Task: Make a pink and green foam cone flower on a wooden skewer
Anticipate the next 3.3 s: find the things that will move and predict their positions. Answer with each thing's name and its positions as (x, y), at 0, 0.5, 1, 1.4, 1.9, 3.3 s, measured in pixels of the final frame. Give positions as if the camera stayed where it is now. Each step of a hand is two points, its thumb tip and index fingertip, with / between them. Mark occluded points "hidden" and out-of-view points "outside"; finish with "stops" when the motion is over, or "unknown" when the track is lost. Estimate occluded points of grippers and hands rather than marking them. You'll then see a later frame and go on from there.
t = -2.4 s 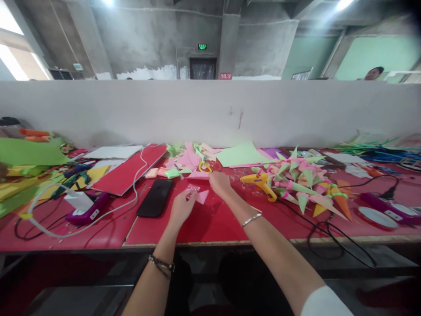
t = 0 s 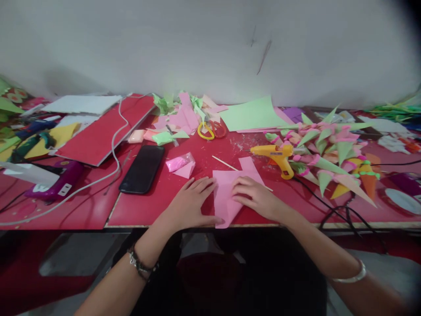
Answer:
left hand: (223, 221)/(219, 184) (225, 216)/(218, 181) (225, 216)/(217, 181) (224, 216)/(218, 180) (223, 220)/(224, 196) (222, 224)/(226, 196)
right hand: (232, 197)/(230, 201) (218, 189)/(223, 191) (218, 187)/(223, 188) (219, 184)/(221, 185) (222, 180)/(226, 185) (232, 190)/(227, 187)

